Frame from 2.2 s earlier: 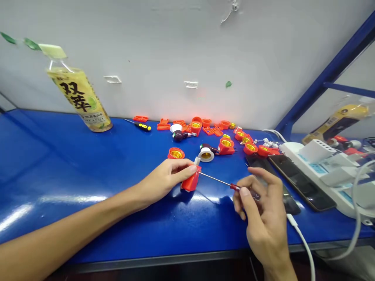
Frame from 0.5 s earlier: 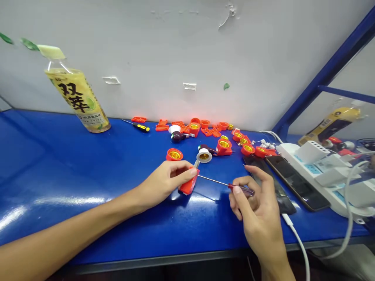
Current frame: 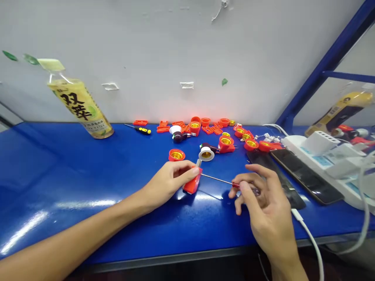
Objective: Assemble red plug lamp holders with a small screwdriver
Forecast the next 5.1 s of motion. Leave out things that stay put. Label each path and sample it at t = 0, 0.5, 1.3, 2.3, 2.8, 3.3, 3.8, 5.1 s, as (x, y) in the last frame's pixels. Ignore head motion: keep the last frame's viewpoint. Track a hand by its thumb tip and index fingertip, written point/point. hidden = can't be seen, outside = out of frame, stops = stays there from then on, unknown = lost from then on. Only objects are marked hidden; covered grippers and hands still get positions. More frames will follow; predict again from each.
red-handled screwdriver: (234, 184) (235, 186) (243, 185) (242, 185) (238, 184) (250, 187) (218, 189) (217, 197)
red plug housing shell: (193, 183) (193, 182) (192, 179) (195, 188) (194, 181) (198, 176) (204, 182) (207, 191)
left hand: (202, 167)/(196, 181) (202, 166)/(196, 181) (201, 165)/(195, 177) (202, 189)/(199, 181) (202, 182)/(204, 173) (201, 181)/(203, 174) (208, 193)/(206, 182) (209, 207)/(203, 199)
right hand: (241, 180)/(245, 167) (243, 185)/(246, 168) (248, 179)/(252, 169) (245, 176)/(250, 171) (239, 177)/(243, 175) (256, 180)/(255, 180) (206, 194)/(205, 178) (210, 196)/(204, 188)

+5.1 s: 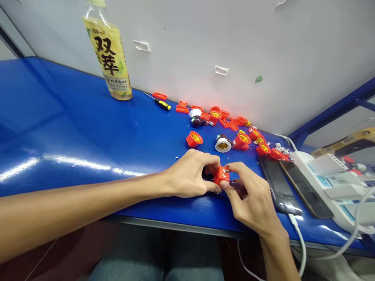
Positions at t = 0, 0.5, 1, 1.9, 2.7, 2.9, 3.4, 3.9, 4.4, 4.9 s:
red-handled screwdriver: (233, 183) (233, 184) (234, 189) (233, 188) (234, 185) (232, 184) (229, 184) (227, 186) (227, 189) (232, 176)
red plug cover half: hidden hidden hidden hidden hidden hidden hidden hidden (220, 172) (215, 156)
left hand: (221, 191)/(218, 182) (221, 192)/(218, 183) (227, 185)/(226, 176) (224, 186)/(225, 179) (228, 188)/(220, 181) (226, 185)/(217, 182) (223, 182)/(216, 181) (220, 182)/(216, 181) (218, 181)/(215, 181) (205, 163)/(208, 163)
right hand: (224, 181)/(222, 173) (226, 182)/(224, 174) (223, 189)/(222, 171) (226, 188)/(224, 167) (226, 191)/(221, 170) (225, 191)/(222, 170) (224, 190)/(220, 170) (225, 190)/(218, 175) (227, 190)/(220, 177) (231, 175)/(224, 169)

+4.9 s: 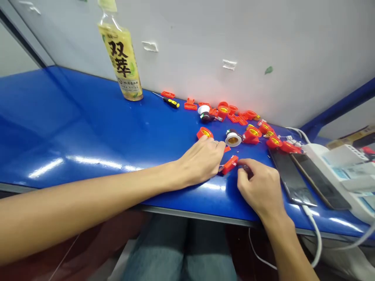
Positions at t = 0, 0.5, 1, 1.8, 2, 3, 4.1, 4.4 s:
red-handled screwdriver: (243, 168) (245, 174) (245, 173) (245, 172) (245, 170) (237, 180) (267, 177) (249, 172)
red plug housing shell: (230, 165) (226, 168) (226, 168) (226, 168) (226, 168) (224, 170) (243, 171) (232, 174)
red plug cover half: (226, 149) (218, 146) (221, 144) (219, 152) (218, 151) (226, 150) stops
metal prong with white collar: hidden hidden hidden hidden hidden hidden (250, 156) (237, 162)
left hand: (215, 156)/(218, 156) (224, 151)/(219, 157) (227, 147)/(228, 153) (211, 153)/(210, 152) (211, 155)/(211, 150) (210, 164)/(215, 168) (231, 179)/(227, 164) (228, 183)/(223, 170)
right hand: (242, 167)/(234, 162) (243, 174)/(232, 161) (244, 174)/(234, 163) (245, 171)/(235, 162) (244, 171)/(234, 163) (224, 177)/(221, 159) (254, 157)/(249, 166) (240, 160)/(239, 175)

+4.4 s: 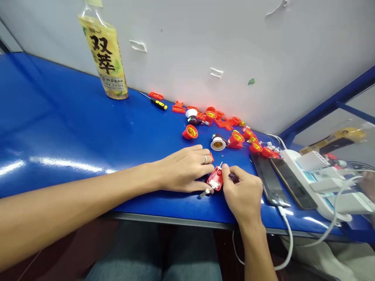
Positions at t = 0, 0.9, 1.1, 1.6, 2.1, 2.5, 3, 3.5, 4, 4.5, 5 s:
red-handled screwdriver: (232, 177) (231, 186) (234, 186) (237, 184) (225, 187) (236, 179) (269, 209) (240, 218) (231, 212) (229, 210) (236, 207)
red plug housing shell: (216, 180) (210, 179) (211, 179) (209, 175) (208, 175) (210, 175) (211, 190) (211, 192) (210, 189) stops
metal prong with white collar: (220, 167) (220, 177) (223, 176) (235, 170) stops
metal prong with white collar: (206, 192) hidden hidden hidden hidden (216, 197) stops
left hand: (212, 188)/(207, 175) (208, 182)/(209, 178) (209, 182)/(209, 178) (195, 174)/(203, 173) (204, 167)/(217, 168) (206, 179)/(218, 169) (205, 186)/(213, 187) (203, 187)/(215, 188) (203, 183)/(215, 189) (203, 183)/(214, 187) (204, 184)/(214, 184)
right hand: (224, 165)/(223, 180) (229, 180)/(219, 176) (230, 179)/(223, 177) (231, 177)/(229, 167) (221, 182)/(215, 171) (234, 178)/(228, 170) (321, 214)/(262, 188) (234, 211)/(226, 210) (229, 216)/(228, 207) (234, 218)/(231, 196) (241, 211)/(239, 208)

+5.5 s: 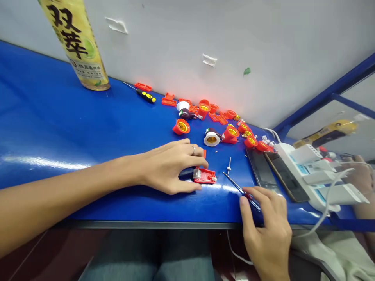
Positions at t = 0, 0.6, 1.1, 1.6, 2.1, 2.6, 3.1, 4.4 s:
red-handled screwdriver: (243, 192) (232, 187) stops
metal prong with white collar: (214, 180) (216, 178) (220, 181) (219, 181) (219, 180) (218, 186) (218, 186) hidden
left hand: (200, 185)/(206, 171) (200, 174)/(201, 174) (201, 173)/(203, 173) (201, 176)/(202, 175) (201, 178)/(200, 174) (201, 178)/(201, 172) (203, 178)/(194, 177) (204, 188)/(204, 186)
right hand: (244, 199)/(245, 190) (224, 181)/(220, 182) (227, 184)/(223, 185) (226, 185)/(222, 186) (226, 185)/(222, 187) (221, 190)/(217, 189) (221, 191)/(217, 190) (214, 194)/(213, 180)

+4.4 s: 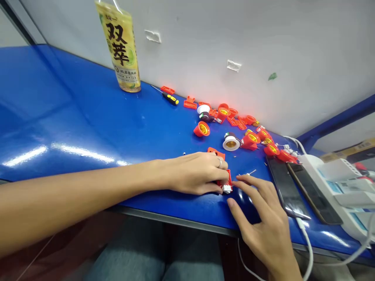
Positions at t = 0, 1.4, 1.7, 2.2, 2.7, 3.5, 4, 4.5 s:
red plug housing shell: (226, 182) (230, 181) (230, 180) (230, 181) (231, 181) (231, 180) (233, 182) (234, 181)
left hand: (223, 190)/(223, 188) (222, 189)/(227, 193) (222, 190)/(227, 192) (222, 189)/(227, 190) (222, 183)/(222, 189) (217, 182)/(220, 191) (220, 183)/(230, 191) (219, 180)/(235, 195)
right hand: (233, 198)/(233, 183) (235, 196)/(231, 189) (234, 194)/(231, 188) (234, 192)/(229, 186) (232, 190)/(231, 184) (231, 189)/(230, 195) (246, 191)/(245, 183) (259, 188)/(252, 186)

